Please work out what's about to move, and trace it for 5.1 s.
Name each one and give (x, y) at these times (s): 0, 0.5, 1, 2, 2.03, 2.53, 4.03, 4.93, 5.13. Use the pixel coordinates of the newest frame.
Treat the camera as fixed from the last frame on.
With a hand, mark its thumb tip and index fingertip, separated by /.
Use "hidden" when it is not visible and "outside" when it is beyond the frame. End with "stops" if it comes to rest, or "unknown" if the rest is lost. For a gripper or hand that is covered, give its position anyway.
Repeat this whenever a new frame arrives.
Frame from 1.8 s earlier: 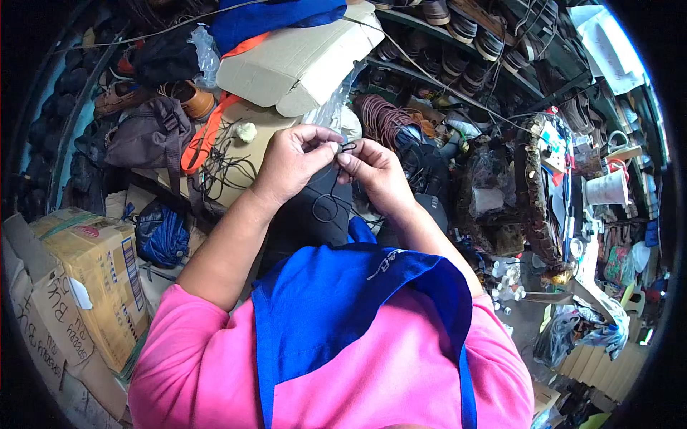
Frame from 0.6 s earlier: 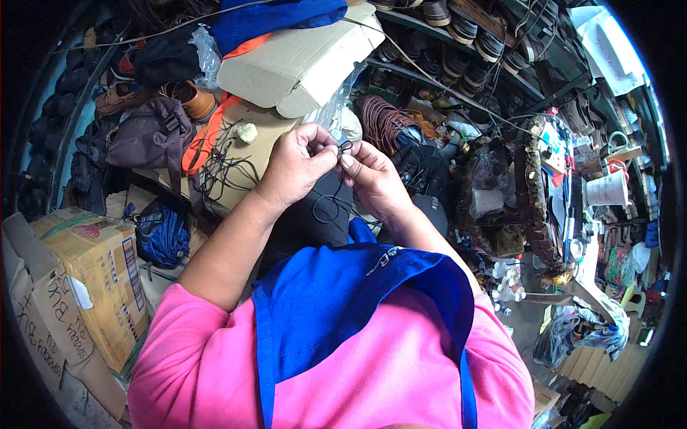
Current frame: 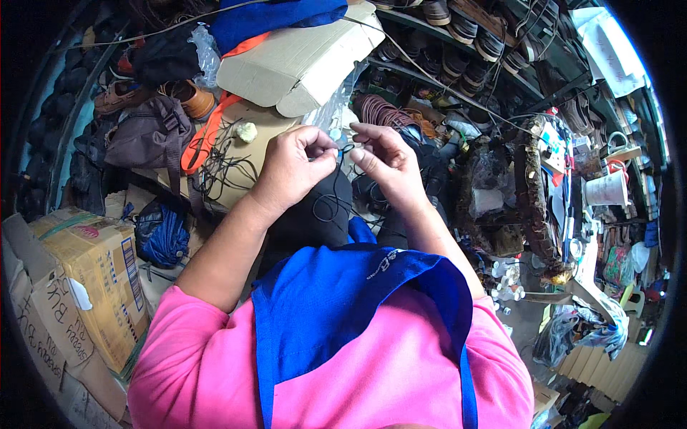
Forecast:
left hand: (333, 154)/(332, 152) (334, 154)/(333, 151) (332, 148)/(339, 132) (336, 147)/(338, 145) (337, 147)/(338, 146) (335, 148)/(334, 147) (331, 144)/(329, 145) (339, 155)/(341, 145) (338, 157)/(340, 150)
right hand: (355, 152)/(355, 129) (352, 161)/(353, 155) (350, 158)/(347, 156) (340, 156)/(337, 154) (340, 156)/(338, 155) (345, 154)/(341, 155) (354, 157)/(358, 156) (356, 147)/(352, 149) (358, 146)/(352, 148)

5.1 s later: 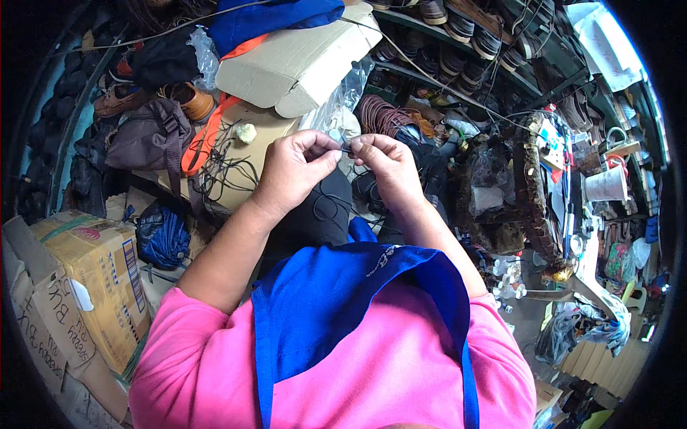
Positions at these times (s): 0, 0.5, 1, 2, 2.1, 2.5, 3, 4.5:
thin black cord: (345, 150) (343, 152) (342, 149) (340, 156) (340, 155) (329, 166) (341, 160) (349, 156)
left hand: (335, 156)/(336, 149) (336, 159)/(337, 153) (330, 156)/(333, 147) (326, 144)/(326, 140) (325, 140)/(324, 138) (322, 144)/(323, 142) (332, 152)/(332, 154) (345, 155)/(345, 155)
right hand: (354, 146)/(349, 147) (350, 149)/(348, 149) (352, 148)/(348, 149) (371, 151)/(366, 146) (370, 156)/(368, 157) (354, 182)/(350, 184) (353, 173)/(348, 177) (354, 163)/(350, 166)

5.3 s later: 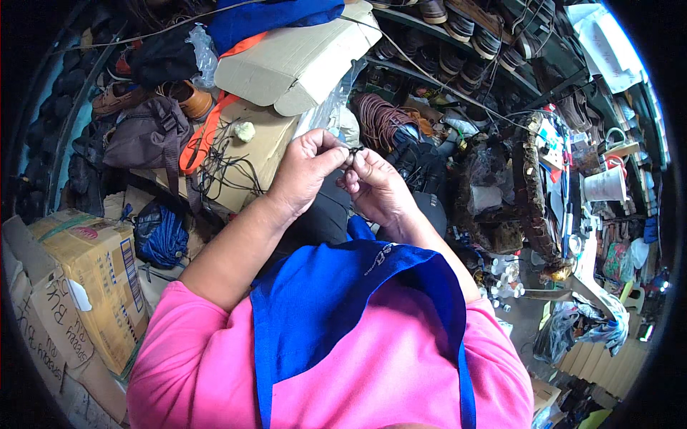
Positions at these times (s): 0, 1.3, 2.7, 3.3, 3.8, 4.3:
right hand: (360, 156)/(355, 159) (354, 164)/(356, 147) (359, 162)/(351, 166) (355, 166)/(349, 169) (356, 164)/(347, 166) (355, 168)/(341, 173)

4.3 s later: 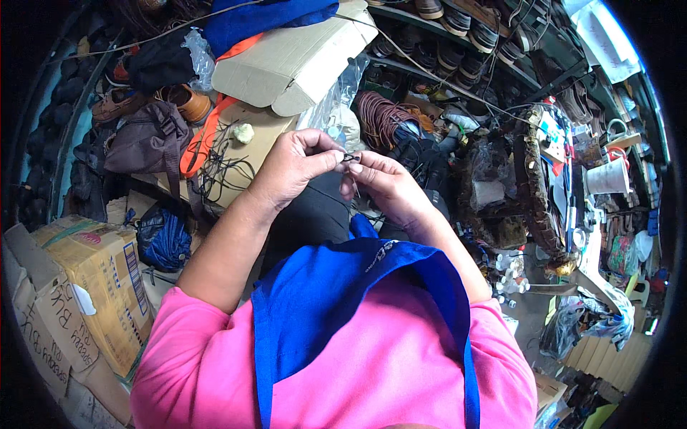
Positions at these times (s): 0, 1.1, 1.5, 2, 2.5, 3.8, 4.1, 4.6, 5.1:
thin black cord: (349, 159) (335, 155) (341, 153) (340, 153) (337, 162) (340, 151) stops
left hand: (338, 157)/(341, 154) (323, 139)/(329, 130) (331, 157)/(333, 148) (330, 157)/(329, 151) (327, 153)/(339, 133) (326, 153)/(323, 147) (328, 155)/(325, 150) (333, 156)/(330, 151) (332, 150)/(339, 135)
right hand: (353, 166)/(340, 172) (346, 163)/(347, 161) (345, 164)/(348, 160) (346, 165)/(348, 159) (346, 163)/(339, 168) (351, 157)/(355, 150) (356, 154)/(358, 145) (354, 164)/(353, 153) (350, 159)/(352, 155)

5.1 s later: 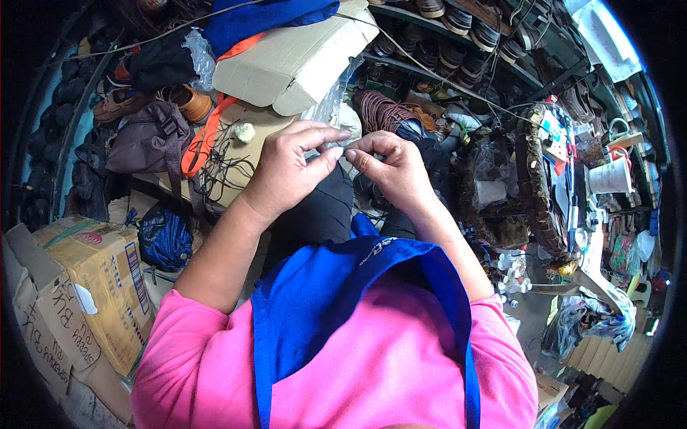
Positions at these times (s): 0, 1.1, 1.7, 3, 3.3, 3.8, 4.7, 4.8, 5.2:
thin black cord: (343, 149) (348, 147) (351, 143) (353, 149) (350, 144) (347, 140) (364, 140) stops
left hand: (333, 149)/(340, 134) (339, 145)/(338, 145) (341, 143)/(343, 141) (342, 153)/(339, 147) (331, 141)/(333, 130) (341, 142)/(340, 138) (333, 141)/(336, 129) (336, 135)/(339, 119) (352, 144)/(351, 140)
right hand: (351, 158)/(353, 154) (345, 159)/(340, 163) (357, 153)/(347, 154) (360, 159)/(369, 156) (369, 155)/(375, 150) (370, 147)/(369, 128) (376, 152)/(379, 145) stops

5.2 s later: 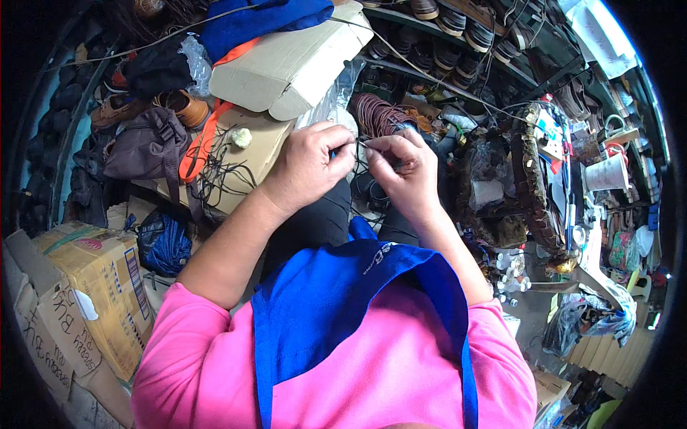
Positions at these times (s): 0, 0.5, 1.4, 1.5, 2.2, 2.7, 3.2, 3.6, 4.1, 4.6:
thin black cord: (359, 144) (359, 138) (367, 151) (370, 151) (389, 158) (419, 168) (359, 152) (352, 155) (385, 162) (370, 205)
left hand: (348, 148)/(346, 145) (340, 138)/(350, 140) (338, 141)/(338, 116) (353, 150)/(356, 129) (377, 170)/(373, 175) (372, 215)/(370, 210) (348, 154)/(351, 153) (342, 169)/(340, 171) (350, 178)/(350, 182) (359, 189)/(355, 190)
right hand: (369, 157)/(370, 148) (369, 149)/(374, 145) (389, 158)/(394, 153) (386, 159)/(392, 154) (413, 115)/(404, 128) (479, 79)/(464, 82) (377, 150)/(361, 139) (363, 145)/(371, 146) (429, 134)/(419, 128) (551, 187)/(557, 180)

